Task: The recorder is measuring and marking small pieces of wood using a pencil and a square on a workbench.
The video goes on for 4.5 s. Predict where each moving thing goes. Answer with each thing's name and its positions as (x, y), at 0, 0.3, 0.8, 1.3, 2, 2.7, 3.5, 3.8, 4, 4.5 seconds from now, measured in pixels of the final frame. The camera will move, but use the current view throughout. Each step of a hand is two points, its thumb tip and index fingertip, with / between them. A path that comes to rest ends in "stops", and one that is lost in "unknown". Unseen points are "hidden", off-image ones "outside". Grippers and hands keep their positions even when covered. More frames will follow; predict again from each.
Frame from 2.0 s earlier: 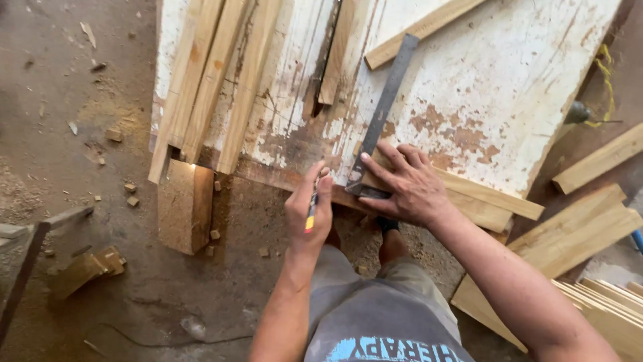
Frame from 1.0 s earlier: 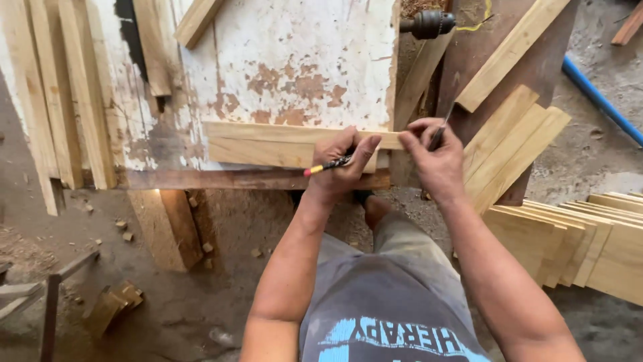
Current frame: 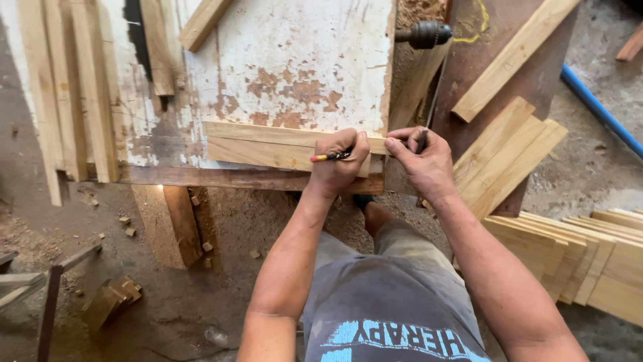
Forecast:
pencil with red and yellow end: (332, 156) (253, 158) (238, 149) (227, 148) (245, 220) (158, 226) (214, 253) (195, 225) (206, 203) (206, 194)
metal try square: (426, 126) (425, 120) (423, 107) (423, 116) (263, 128) (333, 62) (232, 199) (231, 210) stops
long narrow wood strip: (298, 137) (298, 138) (298, 132) (298, 131) (266, 180) (277, 172) (258, 169) (259, 166) (260, 165) (266, 161)
left hand: (361, 136)/(347, 154) (271, 128)/(273, 151) (258, 119)/(253, 142) (260, 114)/(266, 112) (240, 186)/(241, 165) (159, 186)/(164, 173) (216, 228)/(211, 214) (197, 197)/(187, 188) (209, 181)/(201, 178) (210, 173)/(208, 170)
right hand: (391, 143)/(415, 156) (388, 142)/(408, 154) (386, 141)/(407, 152) (387, 138)/(407, 149) (324, 206)/(330, 202) (335, 157)/(337, 142) (247, 174)/(221, 149) stops

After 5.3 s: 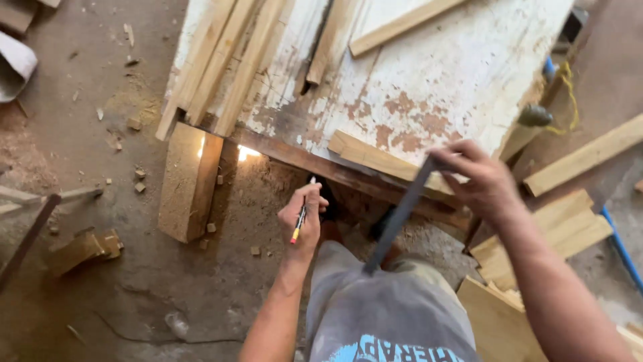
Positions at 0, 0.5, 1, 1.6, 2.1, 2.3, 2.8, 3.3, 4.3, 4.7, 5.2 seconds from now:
pencil with red and yellow end: (301, 213) (398, 152) (388, 30) (347, 111) (394, 163) (406, 169) (366, 168) (211, 96) (507, 199) (625, 304) (431, 183)
metal try square: (402, 211) (627, 298) (574, 347) (586, 280) (595, 295) (593, 336) (519, 333) (469, 331) outside outside outside
long narrow wood strip: (402, 168) (430, 147) (437, 138) (437, 138) (437, 138) (437, 138) (430, 131) (232, 44) (312, 76) stops
long narrow wood strip: (407, 23) (407, 23) outside (444, 109) (440, 114) (440, 114) (440, 114) (440, 114) (529, 162) (609, 249) (617, 260)
left hand: (322, 193)/(323, 186) (412, 150)/(419, 137) (401, 33)/(395, 6) (376, 109)/(375, 91) (409, 172)/(411, 145) (421, 184)/(427, 155) (381, 152)/(387, 135) (210, 81)/(200, 70) (524, 192)/(531, 185) (631, 320)/outside (441, 179)/(445, 156)
right hand: (438, 176)/(431, 154) (577, 280)/(585, 267) (530, 302)/(514, 305) (509, 206)/(502, 220) (512, 226)/(509, 234) (515, 257)/(510, 264) unknown

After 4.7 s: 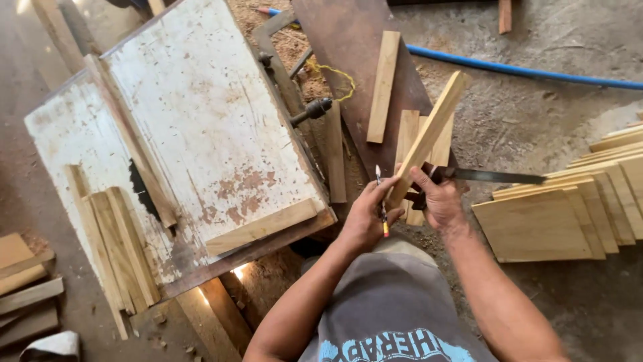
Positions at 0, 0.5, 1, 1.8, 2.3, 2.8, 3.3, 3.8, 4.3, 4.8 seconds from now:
pencil with red and yellow end: (383, 204) (210, 244) (226, 248) (238, 225) (253, 234) (211, 266) (299, 234) (349, 142) (341, 182) (194, 262)
metal try square: (482, 176) (509, 178) (533, 183) (516, 186) (516, 178) (504, 173) (499, 186) (581, 274) (535, 221) (255, 98)
short wide wood block: (261, 227) (261, 227) (247, 220) (258, 212) (261, 211) (261, 211) (326, 195) (396, 151) stops
long narrow wood strip: (426, 139) (456, 133) (500, 141) (474, 150) (479, 143) (467, 159) (480, 155) (578, 245) (525, 191) (243, 176)
pale wide wood block: (336, 153) (336, 153) (336, 153) (336, 153) (336, 153) (336, 153) (336, 153) (336, 153) (373, 144) (222, 228)
left hand: (402, 210)/(393, 175) (213, 235)/(204, 221) (221, 251)/(220, 226) (244, 232)/(240, 208) (243, 233)/(241, 211) (225, 257)/(194, 253) (298, 223)/(298, 218) (366, 135)/(331, 130) (358, 188)/(343, 168) (201, 244)/(178, 230)
right hand: (414, 171)/(407, 163) (435, 158)/(437, 150) (480, 170)/(478, 154) (468, 173)/(460, 158) (477, 162)/(472, 144) (479, 168)/(476, 151) (467, 180)/(464, 160) (564, 259)/(575, 233) (519, 212)/(518, 188) (256, 186)/(242, 176)

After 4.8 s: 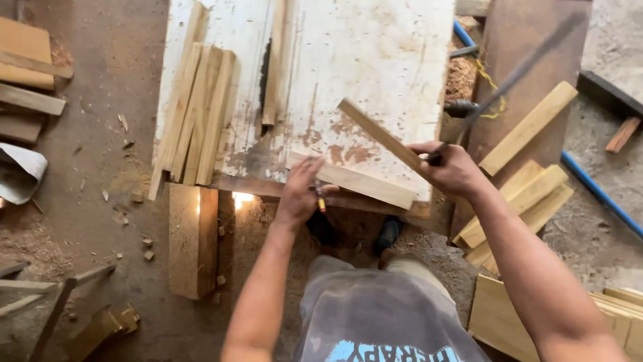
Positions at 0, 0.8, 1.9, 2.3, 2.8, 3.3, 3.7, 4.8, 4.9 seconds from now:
pencil with red and yellow end: (320, 196) (343, 153) (337, 150) (309, 144) (330, 191) (298, 211) (273, 205) (276, 199) (277, 199)
metal try square: (502, 90) (499, 191) (474, 187) (476, 194) (543, 159) (419, 152) (301, 136) stops
long narrow wood strip: (392, 144) (364, 157) (370, 160) (366, 158) (356, 166) (352, 169) stops
left hand: (334, 184)/(326, 158) (366, 143)/(356, 159) (360, 143)/(352, 159) (335, 129)/(334, 147) (346, 196)/(355, 157) (313, 198)/(323, 192) (284, 193)/(285, 189) (278, 184)/(282, 178) (279, 185)/(284, 179)
right hand: (423, 165)/(408, 147) (405, 174)/(399, 161) (400, 174)/(398, 158) (401, 173)/(397, 157) (473, 208)/(491, 204) (364, 229)/(370, 216) (294, 206)/(299, 158) (299, 205)/(296, 166) (300, 205)/(296, 167)

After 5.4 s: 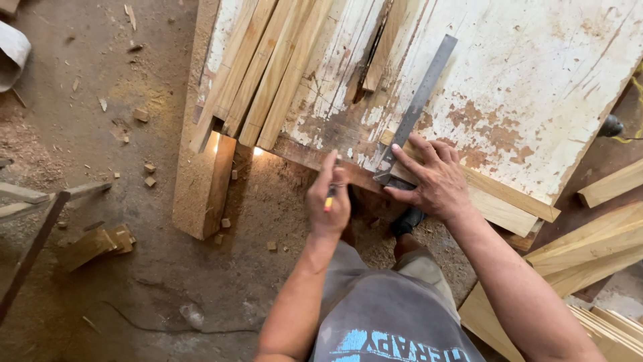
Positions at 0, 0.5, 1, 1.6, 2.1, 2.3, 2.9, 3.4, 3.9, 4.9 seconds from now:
pencil with red and yellow end: (331, 191) (360, 185) (363, 177) (366, 168) (360, 168) (317, 170) (318, 177) (474, 195) (473, 173) (479, 185)
metal try square: (416, 109) (416, 107) (416, 108) (417, 107) (418, 99) (417, 101) (447, 117) outside outside (587, 204)
long narrow wood strip: (470, 177) (471, 176) (470, 175) (469, 176) (470, 171) (470, 174) (487, 178) (469, 177) (480, 192) (464, 184)
pale wide wood block: (467, 200) (467, 196) (467, 195) (464, 197) (465, 191) (464, 194) (474, 196) (472, 192) (500, 179) (481, 170)
left hand: (342, 169)/(338, 152) (377, 166)/(378, 156) (379, 161)/(381, 153) (384, 152)/(384, 143) (375, 163)/(376, 154) (332, 153)/(330, 141) (335, 154)/(341, 143) (470, 206)/(495, 164) (501, 179)/(454, 128) (474, 204)/(509, 169)
right hand: (386, 196)/(394, 147) (388, 193)/(395, 148) (388, 193)/(393, 147) (387, 192)/(392, 147) (387, 192)/(394, 145) (385, 195)/(395, 145) (414, 196)/(428, 178) outside outside (543, 232)/(559, 228)

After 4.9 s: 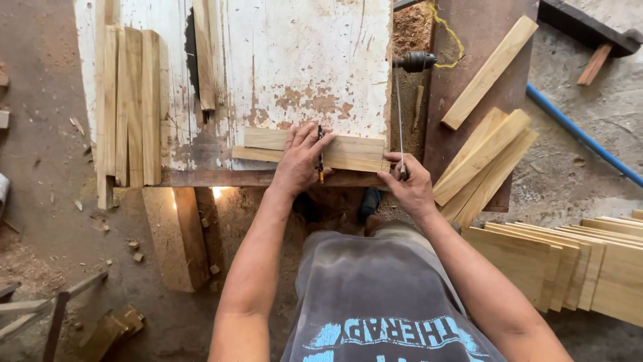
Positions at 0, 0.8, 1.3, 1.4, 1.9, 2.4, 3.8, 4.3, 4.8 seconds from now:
pencil with red and yellow end: (320, 156) (296, 175) (229, 218) (230, 211) (229, 206) (230, 205) (214, 182) (213, 186) (216, 228)
metal try square: (400, 136) (388, 129) (229, 172) (232, 168) (228, 165) (226, 166) (231, 176) stops
long narrow wood strip: (306, 160) (302, 169) (266, 178) (274, 172) (278, 165) (276, 165) (287, 166) (292, 165) (287, 168)
pale wide wood block: (313, 144) (307, 154) (275, 163) (284, 159) (284, 154) (281, 153) (292, 151) (296, 150) (291, 153)
left hand: (330, 173)/(332, 134) (328, 182)/(299, 141) (237, 207)/(222, 197) (237, 201)/(222, 190) (236, 197)/(220, 187) (238, 198)/(222, 186) (216, 168)/(222, 164) (215, 170)/(222, 167) (219, 215)/(225, 205)
right hand: (381, 173)/(391, 165) (383, 221)/(403, 210) (252, 149)/(251, 130) (257, 152)/(251, 129) (262, 172)/(243, 132) (261, 170)/(240, 132) (259, 172)/(239, 133) (261, 171)/(241, 132) (261, 169)/(239, 120)

